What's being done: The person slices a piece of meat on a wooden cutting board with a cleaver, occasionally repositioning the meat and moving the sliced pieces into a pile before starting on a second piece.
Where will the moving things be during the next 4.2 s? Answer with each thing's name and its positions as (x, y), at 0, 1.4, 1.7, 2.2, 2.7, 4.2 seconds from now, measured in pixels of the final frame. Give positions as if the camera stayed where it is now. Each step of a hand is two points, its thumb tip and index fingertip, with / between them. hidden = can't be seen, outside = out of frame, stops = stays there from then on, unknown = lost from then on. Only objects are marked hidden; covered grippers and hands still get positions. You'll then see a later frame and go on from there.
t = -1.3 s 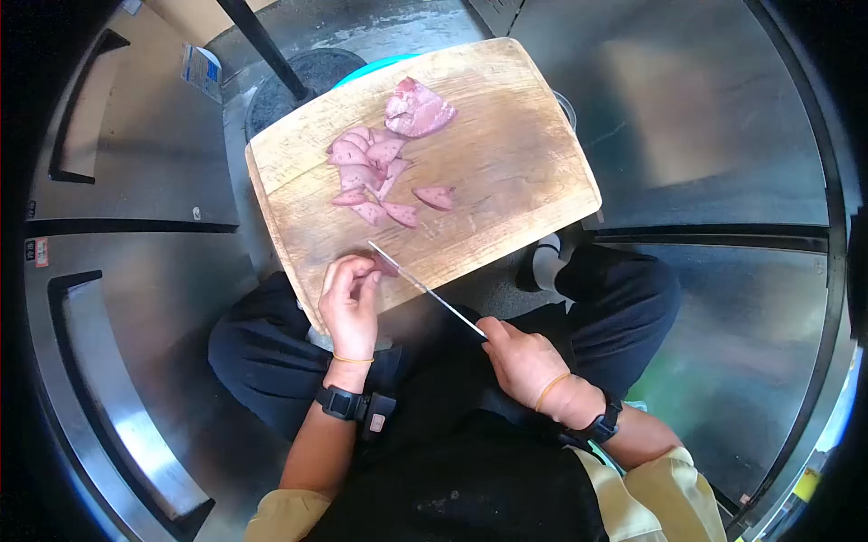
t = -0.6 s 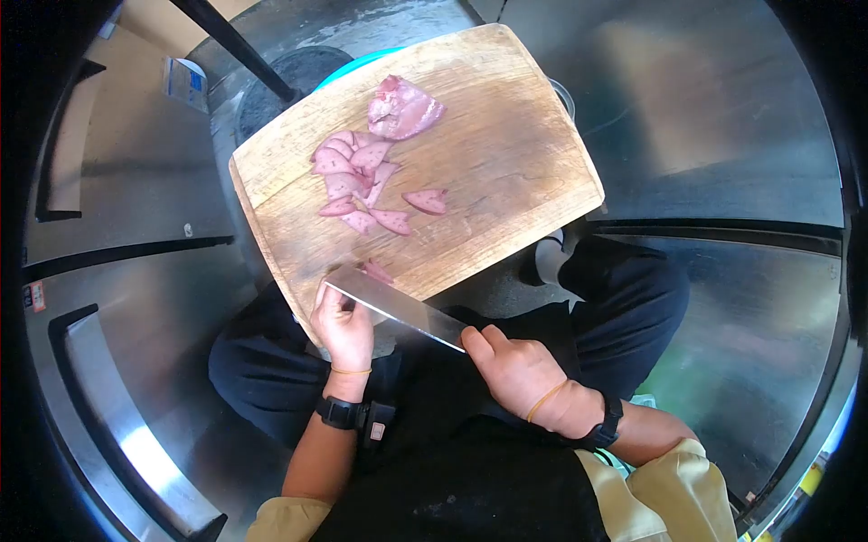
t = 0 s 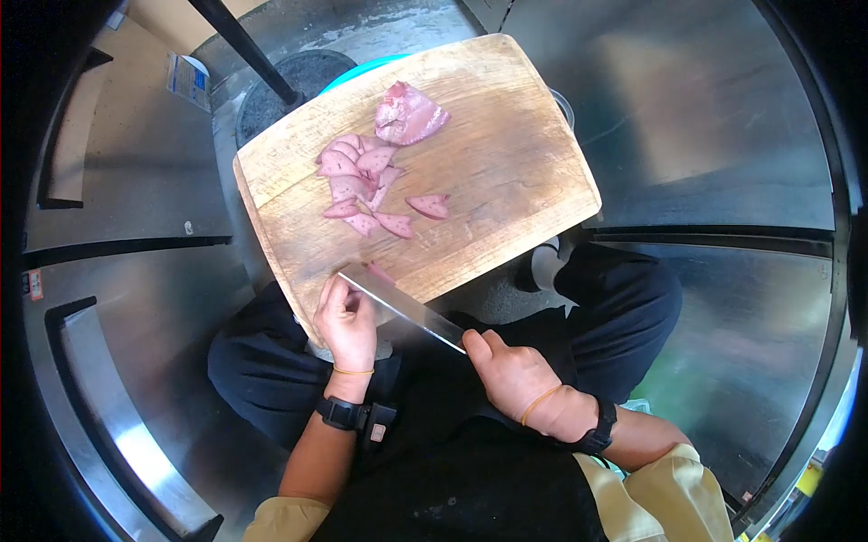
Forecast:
steel cleaver with wooden handle: (406, 308) (406, 266) (415, 303) (412, 310) (407, 307) (522, 159)
small piece of pink meat: (377, 275) (372, 285) (369, 291) (376, 276) stops
left hand: (362, 290)/(359, 283) (369, 284)/(365, 281) (369, 285)/(365, 282) (360, 292)/(360, 278) (360, 294)/(361, 279) (275, 281)/(277, 265)
right hand: (490, 365)/(474, 342) (488, 335)/(478, 314) (494, 354)/(486, 337) (492, 357)/(484, 342) (489, 353)/(481, 338) (511, 198)/(507, 183)

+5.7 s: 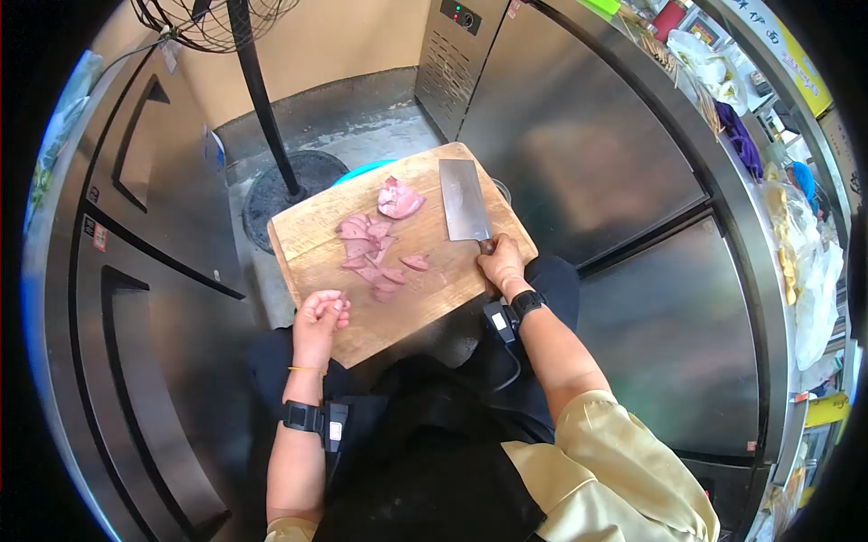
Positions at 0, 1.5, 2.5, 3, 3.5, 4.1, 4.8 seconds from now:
steel cleaver with wooden handle: (467, 206) (476, 197) (465, 202) (447, 206) (341, 251) (393, 243) (389, 269)
large chunk of pink meat: (399, 199) (403, 201) (317, 261) (287, 269) (273, 279) (302, 266) (298, 272)
pile of pink meat slices: (370, 251) (370, 251) (370, 251) (370, 251) (383, 240) (414, 224) (408, 225)
left hand: (338, 300)/(341, 294) (405, 208)/(386, 190) (322, 274)/(300, 243) (287, 271)/(275, 259) (272, 279)/(262, 267) (299, 265)/(290, 255) (299, 274)/(286, 262)
right hand: (484, 252)/(492, 241) (481, 226)/(479, 215) (479, 246)/(487, 216) (463, 230)/(467, 219) (367, 287)/(366, 271) (407, 274)/(410, 251) (441, 282)/(433, 274)

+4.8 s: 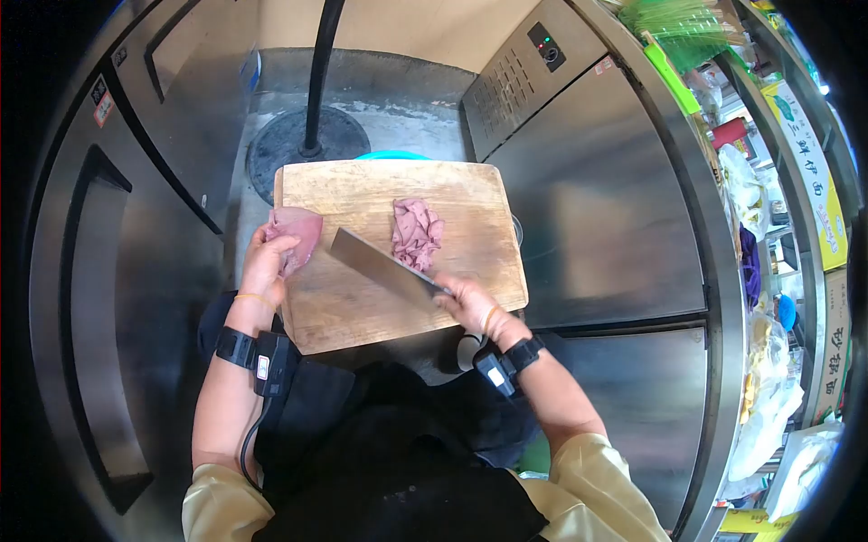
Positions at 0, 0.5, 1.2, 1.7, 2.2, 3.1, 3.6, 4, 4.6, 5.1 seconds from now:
steel cleaver with wooden handle: (388, 268) (408, 246) (406, 280) (408, 275) (425, 273) (426, 273) (424, 288) (426, 276) (424, 273) (411, 283)
large chunk of pink meat: (294, 236) (339, 257) (381, 287) (397, 286) (385, 288) (387, 281) (397, 288) (394, 283) (407, 284) (390, 284)
left hand: (295, 239)/(284, 219) (340, 263)/(331, 235) (371, 292)/(374, 261) (366, 320)/(382, 278) (372, 303)/(346, 268) (370, 301)/(358, 265) (386, 305)/(395, 271) (378, 301)/(388, 257) (350, 426)/(373, 415) (390, 300)/(386, 253)
right hand: (435, 301)/(431, 290) (451, 291)/(451, 278) (448, 335)/(442, 319) (451, 330)/(446, 315) (457, 323)/(453, 313) (457, 323)/(452, 311) (456, 326)/(450, 317) (457, 325)/(452, 315) (455, 323)/(447, 312) (450, 329)/(441, 316)

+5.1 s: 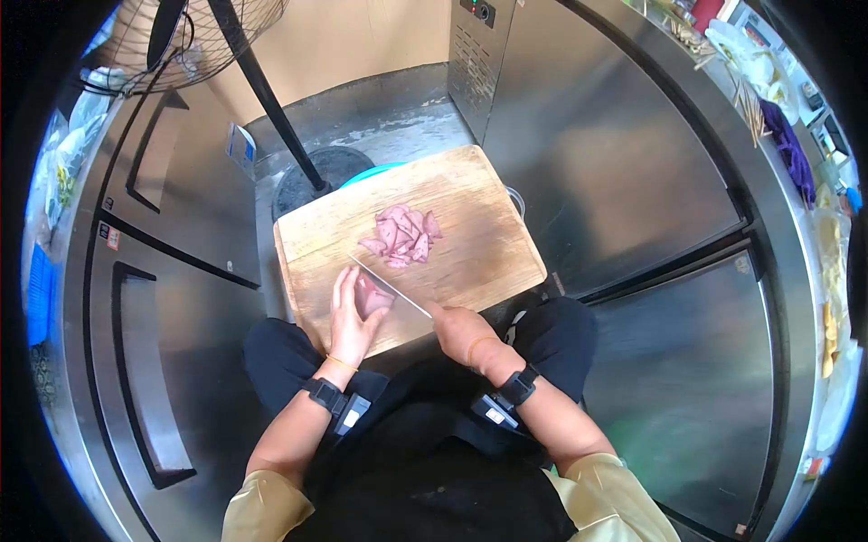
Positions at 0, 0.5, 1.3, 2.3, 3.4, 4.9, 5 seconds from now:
steel cleaver with wooden handle: (395, 289) (384, 276) (378, 278) (387, 271) (388, 270) (365, 304) (366, 304)
left hand: (381, 310)/(358, 268) (374, 306)/(354, 284) (374, 304)/(351, 287) (394, 317)/(364, 265) (363, 299)/(344, 276) (359, 317)/(355, 300) (360, 318)/(355, 300)
right hand: (446, 325)/(434, 314) (436, 320)/(424, 305) (421, 315)/(413, 302) (431, 306)/(421, 295) (433, 305)/(422, 297) (424, 343)/(399, 309) (423, 342)/(400, 309)

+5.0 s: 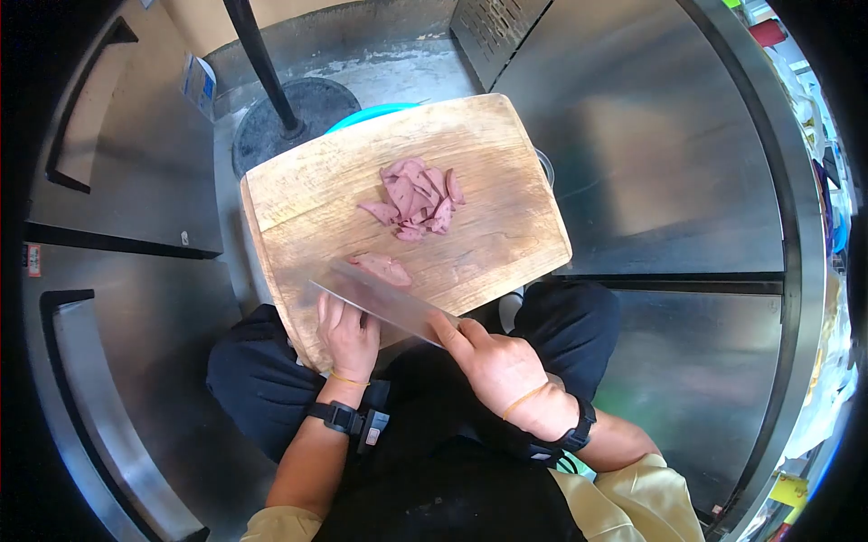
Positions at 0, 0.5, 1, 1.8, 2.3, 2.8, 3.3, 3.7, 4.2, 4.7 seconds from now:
steel cleaver with wooden handle: (389, 304) (389, 303) (396, 303) (396, 302) (396, 298) (382, 290) (400, 297) (380, 283) (381, 289) (388, 292)
right hand: (467, 351)/(440, 313) (468, 351)/(457, 327) (469, 347)/(467, 334) (469, 339)/(469, 328) (471, 337)/(469, 328) (448, 327)/(447, 315) (473, 341)/(471, 331) (448, 321)/(447, 311) (452, 329)/(451, 320) (454, 329)/(453, 318)

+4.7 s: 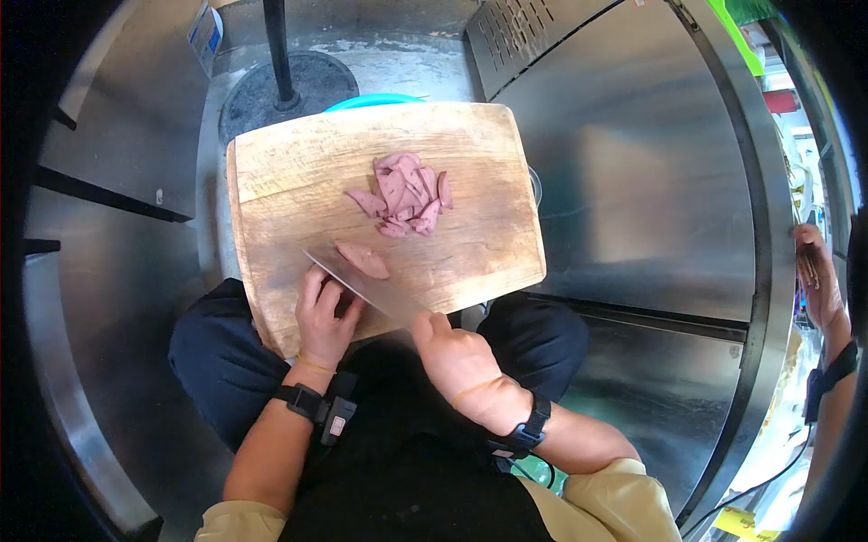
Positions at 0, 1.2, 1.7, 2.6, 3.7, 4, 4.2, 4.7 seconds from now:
steel cleaver with wooden handle: (366, 287) (350, 265) (377, 210) (548, 231) (540, 275) (531, 278) (526, 278) (517, 274)
broad round meat slice: hidden (362, 256) (377, 242) (410, 212) (395, 202) (382, 216) (384, 216) (410, 182)
left hand: (356, 297)/(347, 280) (359, 295)/(348, 281) (363, 297)/(352, 277) (393, 228)/(380, 193) (373, 208)/(376, 174) (362, 239)/(353, 188) (370, 230)/(370, 180) (386, 187)/(380, 159)
right hand: (428, 334)/(429, 323) (410, 313)/(409, 301) (425, 268)/(421, 234) (554, 289)/(552, 272) (549, 336)/(540, 297) (543, 337)/(530, 296) (539, 336)/(526, 296) (533, 330)/(519, 295)

